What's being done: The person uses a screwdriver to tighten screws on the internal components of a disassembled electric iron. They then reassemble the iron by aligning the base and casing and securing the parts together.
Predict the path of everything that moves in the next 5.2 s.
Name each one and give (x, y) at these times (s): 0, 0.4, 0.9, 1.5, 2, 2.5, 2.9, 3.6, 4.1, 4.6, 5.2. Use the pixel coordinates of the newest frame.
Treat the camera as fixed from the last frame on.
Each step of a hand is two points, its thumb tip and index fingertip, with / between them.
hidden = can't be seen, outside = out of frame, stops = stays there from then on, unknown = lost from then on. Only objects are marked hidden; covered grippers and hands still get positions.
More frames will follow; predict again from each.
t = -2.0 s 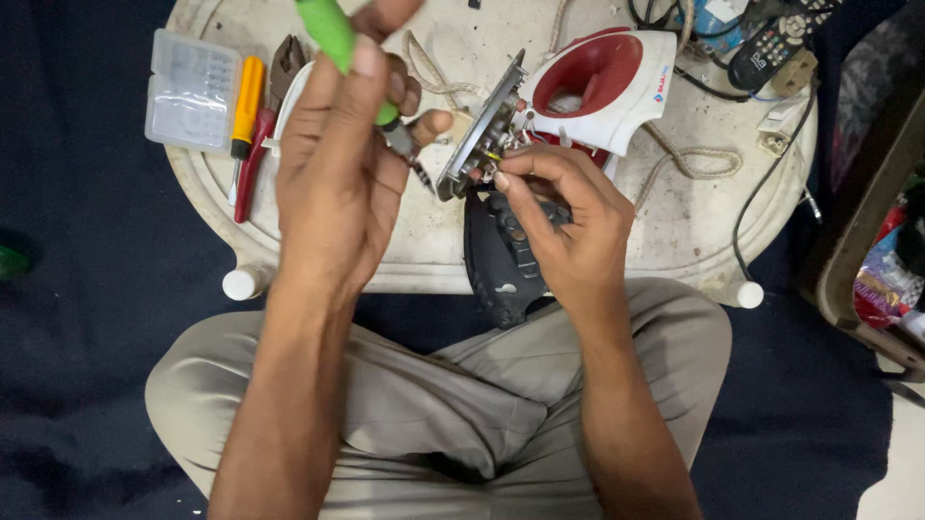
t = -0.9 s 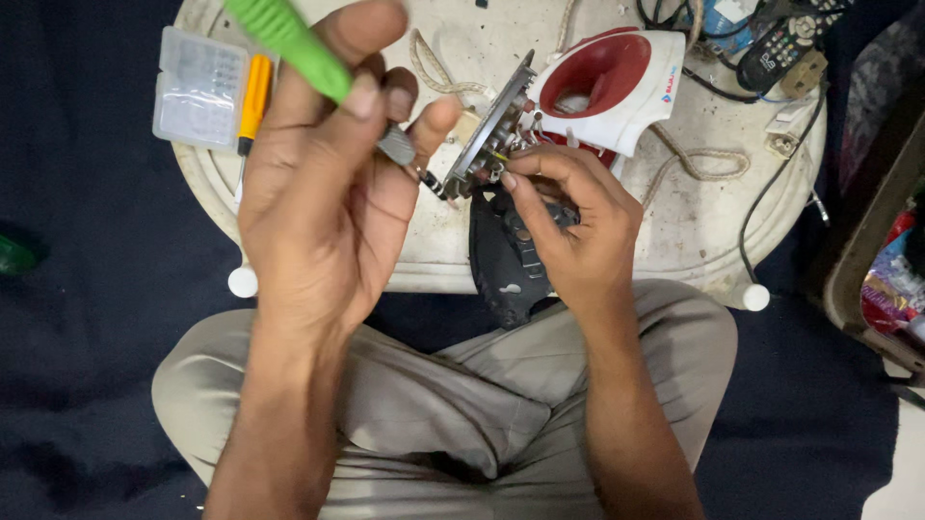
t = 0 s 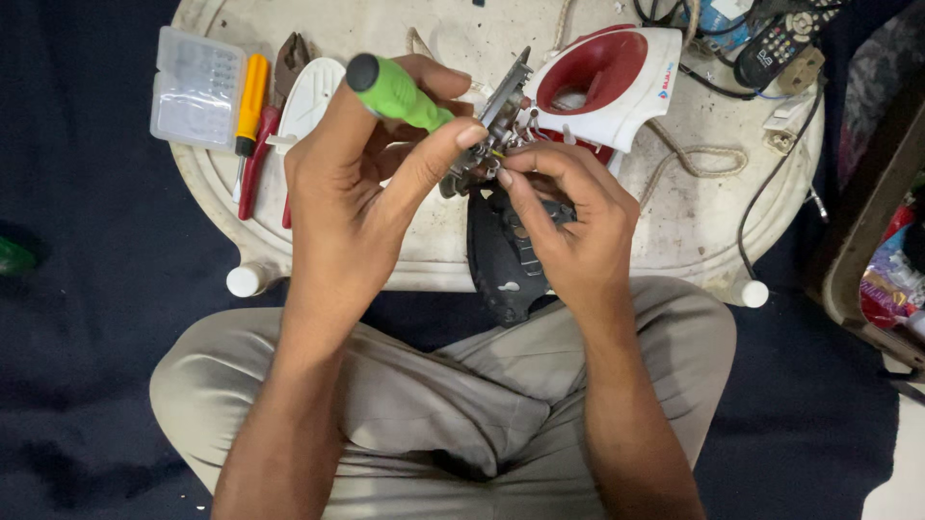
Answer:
green-handled screwdriver: (408, 104) (410, 96) (419, 103) (413, 99) (420, 95) (408, 92) (403, 88) (407, 83) (405, 81) (400, 81) (397, 77)
left hand: (471, 136)/(448, 82) (476, 126)/(451, 94) (478, 133)/(453, 111) (472, 141)/(448, 106) (484, 129)/(458, 102) (475, 127)/(450, 101) (471, 124)/(447, 89) (475, 121)/(451, 75) (470, 122)/(446, 91) (467, 118)/(437, 99) (464, 114)/(438, 87)

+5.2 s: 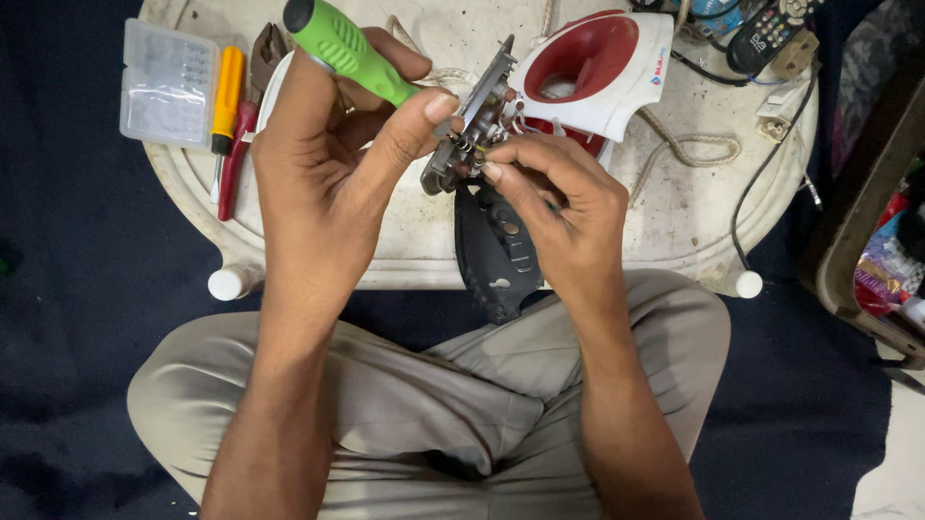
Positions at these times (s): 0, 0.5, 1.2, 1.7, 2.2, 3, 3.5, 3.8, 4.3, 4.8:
green-handled screwdriver: (367, 69) (370, 72) (373, 73) (377, 68) (374, 66) (384, 73) (428, 79) (458, 100) (460, 97) (476, 106)
left hand: (440, 107)/(412, 79) (444, 112)/(412, 88) (442, 108)/(415, 78) (441, 97)/(417, 80) (439, 96)/(412, 58) (453, 101)/(422, 66) (485, 114)/(456, 84) (503, 139)/(459, 84) (495, 144)/(448, 67) (509, 140)/(439, 84)
right hand: (495, 170)/(497, 152) (494, 171)/(497, 150) (498, 166)/(506, 143) (499, 159)/(508, 148) (498, 160)/(503, 147) (495, 162)/(501, 139) (497, 167)/(500, 133) (499, 171)/(502, 137) stops

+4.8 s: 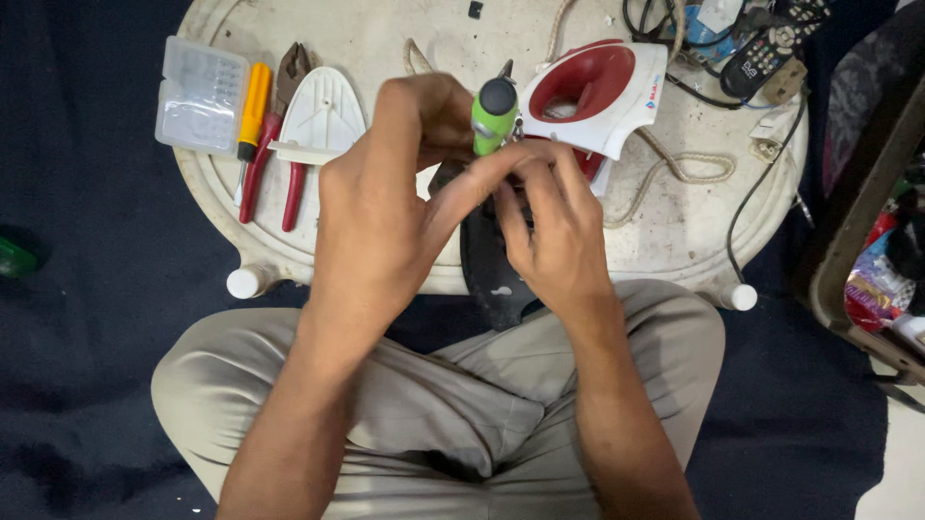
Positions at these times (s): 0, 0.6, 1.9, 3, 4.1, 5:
green-handled screwdriver: (491, 121) (507, 114) (486, 105) (494, 126) (470, 109) (466, 112)
metal iron soleplate with wiring: (484, 131) (479, 132) (471, 139) (482, 138) (494, 127) (502, 123)
left hand: (520, 152)/(460, 101) (532, 148)/(484, 103) (496, 151)/(489, 85) (504, 147)/(506, 74) (490, 135)/(453, 64) (490, 141)/(440, 80)

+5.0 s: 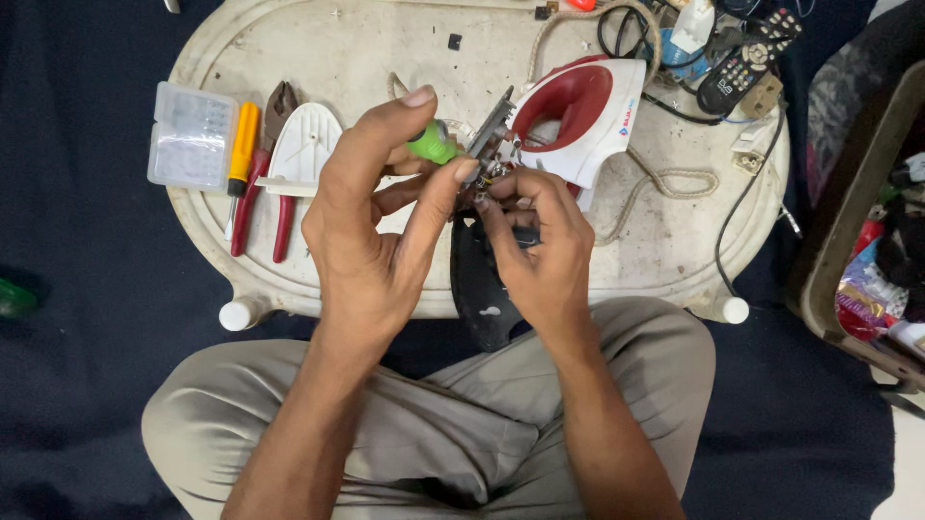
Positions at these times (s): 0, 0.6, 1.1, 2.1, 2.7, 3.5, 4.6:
green-handled screwdriver: (437, 147) (438, 145) (427, 133) (416, 134) (410, 139) (406, 137) (432, 149)
left hand: (464, 172)/(407, 120) (468, 171)/(407, 118) (462, 159)/(388, 103) (452, 149)/(373, 114) (430, 162)/(359, 113) (436, 161)/(356, 110) (462, 166)/(394, 127)

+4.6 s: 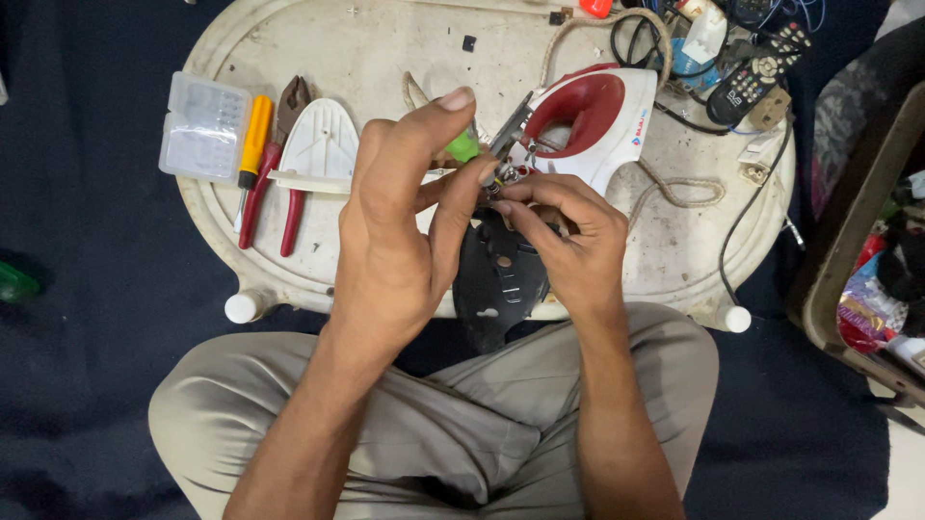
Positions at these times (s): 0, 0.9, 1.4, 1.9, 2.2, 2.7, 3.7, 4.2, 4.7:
green-handled screwdriver: (464, 149) (473, 154) (477, 154) (490, 135) (499, 109) (489, 109) (503, 125) (493, 131) (488, 135)
left hand: (487, 167)/(433, 126) (492, 169)/(454, 123) (488, 169)/(459, 121) (499, 163)/(477, 102) (504, 151)/(490, 71) (489, 157)/(474, 75) (509, 167)/(503, 86) (510, 148)/(503, 91) (515, 156)/(493, 94)
right hand: (514, 204)/(513, 185) (508, 202)/(510, 184) (506, 203)/(508, 184) (505, 201)/(506, 177) (499, 206)/(500, 183) (496, 223)/(507, 196) (489, 224)/(509, 185) stops

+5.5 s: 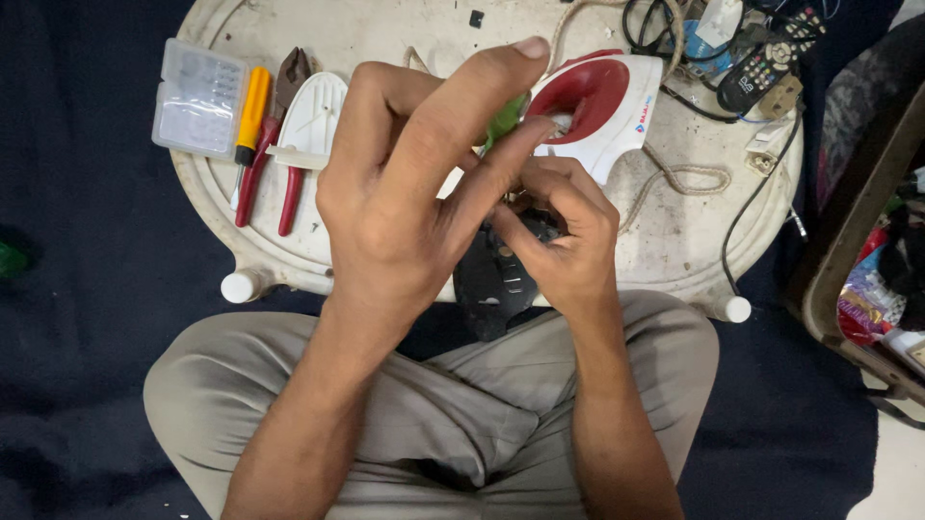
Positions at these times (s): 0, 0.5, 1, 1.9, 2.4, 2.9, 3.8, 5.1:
green-handled screwdriver: (503, 121) (495, 112) (482, 101) (476, 91) (474, 95) (508, 117) (515, 134) (521, 162)
metal iron soleplate with wiring: hidden (499, 144) (497, 147) (494, 151) (491, 152) (498, 149) (488, 156) (491, 178)
left hand: (521, 150)/(509, 70) (517, 142)/(492, 59) (507, 140)/(484, 50) (514, 120)/(471, 50) (509, 119)/(472, 40) (533, 135)/(514, 69) (549, 144)/(554, 78) (571, 165)/(575, 104)

